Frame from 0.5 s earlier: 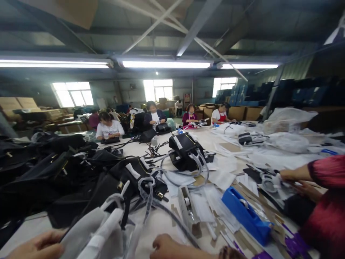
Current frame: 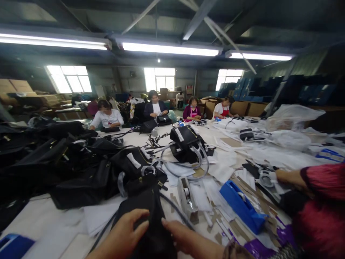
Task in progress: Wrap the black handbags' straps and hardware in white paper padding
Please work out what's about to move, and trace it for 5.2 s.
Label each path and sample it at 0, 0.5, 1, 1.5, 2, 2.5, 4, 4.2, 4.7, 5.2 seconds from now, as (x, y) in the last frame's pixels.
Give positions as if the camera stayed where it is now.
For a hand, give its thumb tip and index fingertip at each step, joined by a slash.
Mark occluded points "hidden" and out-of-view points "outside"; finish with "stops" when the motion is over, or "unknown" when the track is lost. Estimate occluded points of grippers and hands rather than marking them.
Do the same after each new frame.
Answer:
black handbag with buckle flap: (143, 224) (141, 242) (139, 235) (141, 235) (143, 231) (141, 233) (136, 233) (139, 229) (141, 228) (144, 228)
left hand: (143, 218)/(146, 212) (122, 233)/(117, 229) (122, 225)/(120, 237) (153, 200)/(151, 196) (159, 190)/(156, 196) (138, 211)/(132, 202) (125, 223)/(122, 212) (124, 218)/(122, 216) (129, 203)/(127, 212) (128, 205)/(130, 211)
right hand: (168, 217)/(161, 227) (159, 223)/(162, 222) (151, 228)/(154, 227) (155, 227)/(156, 224) (164, 251)/(163, 252) (158, 220)/(160, 224) (124, 216)/(121, 208) (144, 218)/(143, 204) (154, 201)/(156, 204) (160, 199)/(160, 206)

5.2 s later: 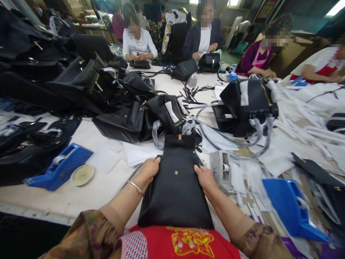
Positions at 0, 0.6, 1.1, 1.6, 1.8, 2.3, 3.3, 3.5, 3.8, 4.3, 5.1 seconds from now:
black handbag with buckle flap: (176, 186) (177, 180) (179, 179) (179, 175) (180, 174) (178, 178) (176, 187) stops
thin white paper sheet: hidden hidden hidden (219, 137) (215, 136) (213, 134) (180, 161) (179, 163) (176, 162) (173, 164) (174, 165)
left hand: (160, 158)/(161, 164) (163, 160)/(160, 157) (187, 176)/(185, 164) (187, 179)/(188, 165) (185, 179)/(187, 164) (187, 182)/(186, 165) (172, 161)/(171, 165) (166, 164)/(166, 166) unknown
right hand: (195, 166)/(192, 171) (194, 169)/(196, 165) (192, 172)/(188, 168) (236, 145)/(235, 137) (227, 140)/(224, 136) (215, 132)/(215, 134) (180, 185)/(178, 180) (176, 187)/(176, 181) (173, 188)/(177, 176) (170, 173)/(172, 159) (173, 177)/(165, 165)

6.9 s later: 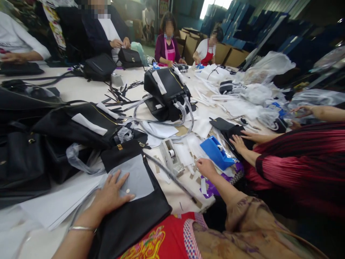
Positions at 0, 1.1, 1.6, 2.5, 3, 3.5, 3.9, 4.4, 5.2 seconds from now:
black handbag with buckle flap: (129, 201) (129, 206) (127, 210) (126, 215) (127, 222) (134, 218) (139, 216) (130, 220) (126, 222)
thin white paper sheet: (131, 180) (138, 177) (142, 180) (145, 184) (136, 188) stops
rolled white paper strip: hidden (175, 171) (121, 172) hidden hidden hidden hidden hidden hidden
left hand: (132, 193)/(128, 173) (132, 200)/(127, 176) (129, 203)/(119, 179) (128, 203)/(121, 177) (103, 229)/(98, 233) (125, 219)/(122, 216) (128, 207)/(134, 199) (114, 206)/(117, 206) (100, 232)/(106, 212)
right hand: (197, 164)/(197, 166) (189, 180)/(183, 180) (135, 168)/(133, 167) (121, 179)/(122, 178) (131, 192)/(128, 191) (131, 189)/(130, 189) (132, 188)/(132, 188) unknown

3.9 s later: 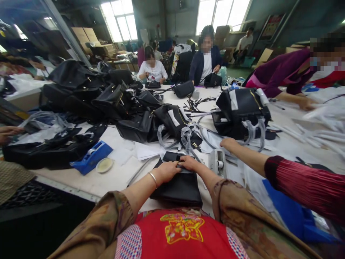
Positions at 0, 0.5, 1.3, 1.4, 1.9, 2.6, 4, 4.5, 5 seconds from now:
black handbag with buckle flap: (178, 183) (173, 180) (171, 180) (172, 179) (171, 179) (170, 179) (173, 181) (173, 183) (169, 186)
thin white paper sheet: (182, 170) (182, 170) (182, 170) (182, 170) (182, 170) (182, 170) (179, 176) (181, 178) (179, 181)
left hand: (175, 172)/(179, 171) (169, 166)/(169, 168) (160, 171)/(165, 165) (161, 171)/(167, 163) (163, 165)/(158, 164) (169, 183)/(172, 175) (166, 164)/(165, 167) (165, 164)/(166, 165) (160, 166)/(165, 164)

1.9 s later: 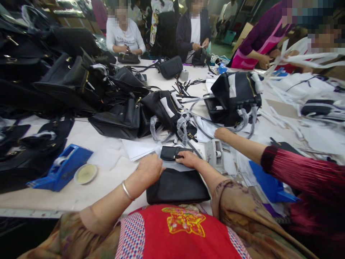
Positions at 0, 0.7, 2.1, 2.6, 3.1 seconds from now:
black handbag with buckle flap: (177, 180) (176, 180) (177, 180) (179, 184) (176, 188)
thin white paper sheet: (174, 165) (174, 165) (177, 169) (180, 171) (179, 175)
left hand: (167, 168)/(159, 167) (176, 186)/(177, 176) (168, 164)/(165, 166) (168, 166)/(168, 165) (166, 171)/(168, 166)
right hand: (177, 161)/(178, 160) (174, 163)/(176, 164) (192, 168)/(195, 162) (191, 169)/(194, 172) (192, 166)/(193, 164)

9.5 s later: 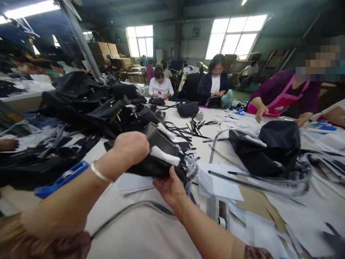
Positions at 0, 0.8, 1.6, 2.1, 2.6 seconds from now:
black handbag with gold zipper: (156, 153) outside (139, 240) (165, 248) (166, 248)
left hand: (147, 145)/(142, 147) (121, 219)/(131, 221) unknown
right hand: (168, 168)/(163, 168) (163, 248)/(155, 245) (176, 220)/(175, 202) outside outside

